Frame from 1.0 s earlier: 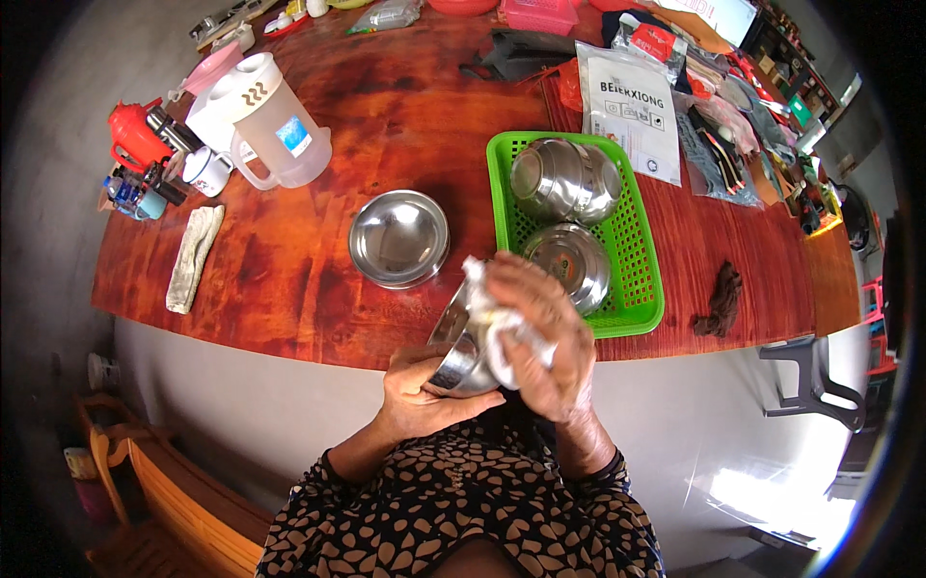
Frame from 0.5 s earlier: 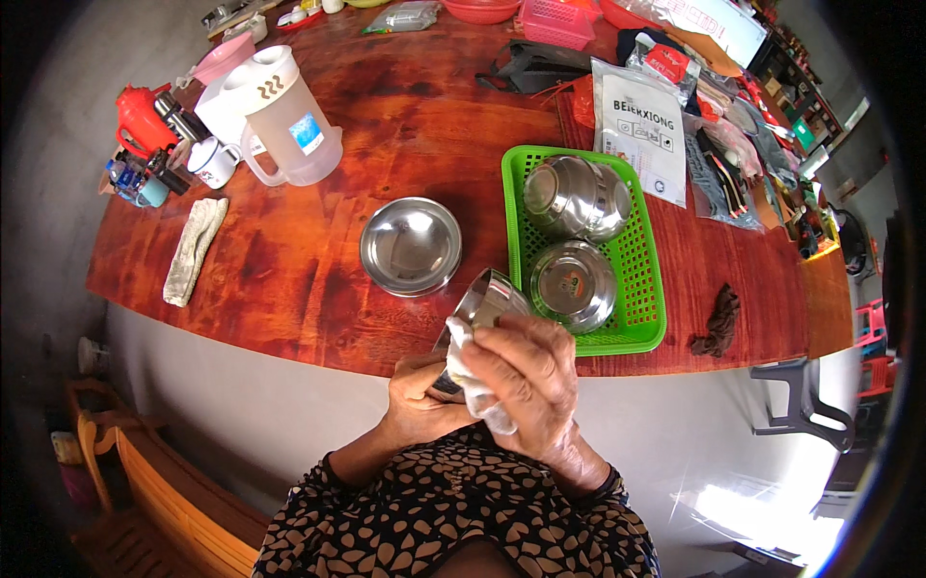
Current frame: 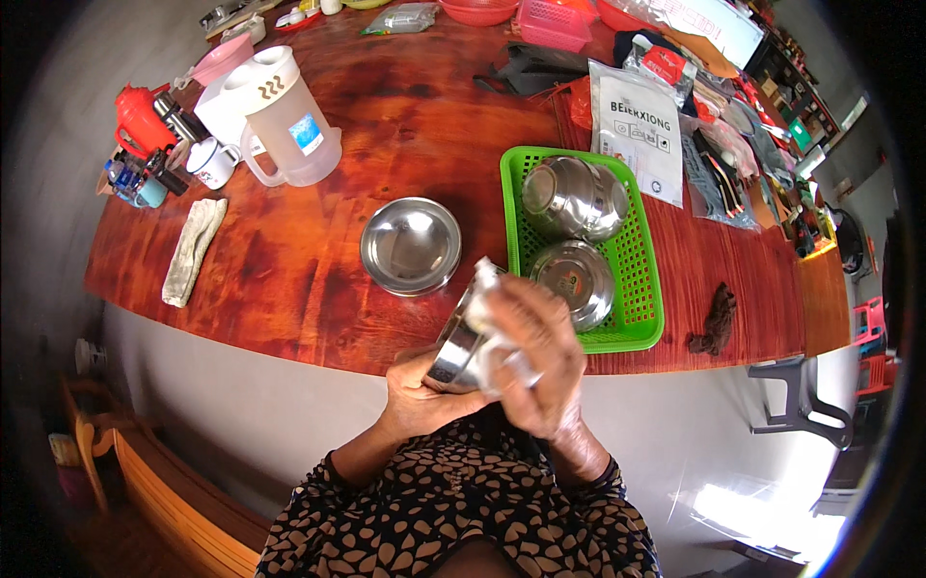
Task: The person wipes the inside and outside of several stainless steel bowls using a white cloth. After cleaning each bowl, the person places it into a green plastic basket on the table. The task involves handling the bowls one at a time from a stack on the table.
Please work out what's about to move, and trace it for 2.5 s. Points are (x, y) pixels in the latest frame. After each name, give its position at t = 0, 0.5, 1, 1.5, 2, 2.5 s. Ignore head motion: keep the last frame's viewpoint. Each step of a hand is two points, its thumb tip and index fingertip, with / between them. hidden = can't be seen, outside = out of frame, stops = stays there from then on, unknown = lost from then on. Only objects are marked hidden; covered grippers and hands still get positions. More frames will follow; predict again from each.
stainless steel bowl: (469, 338) (465, 338) (452, 315) (464, 311) (457, 329) (462, 338)
white cloth: (495, 335) (539, 306) (481, 342) (454, 387) (498, 321) (504, 325)
left hand: (495, 394)/(481, 366) (452, 401)/(446, 346) (424, 348)/(431, 290) (431, 350)/(435, 315) (429, 339)/(447, 311) (445, 364)/(469, 360)
right hand: (502, 344)/(496, 293) (540, 302)/(524, 269) (480, 351)/(484, 309) (462, 391)/(454, 357) (501, 336)/(514, 294) (506, 326)/(498, 290)

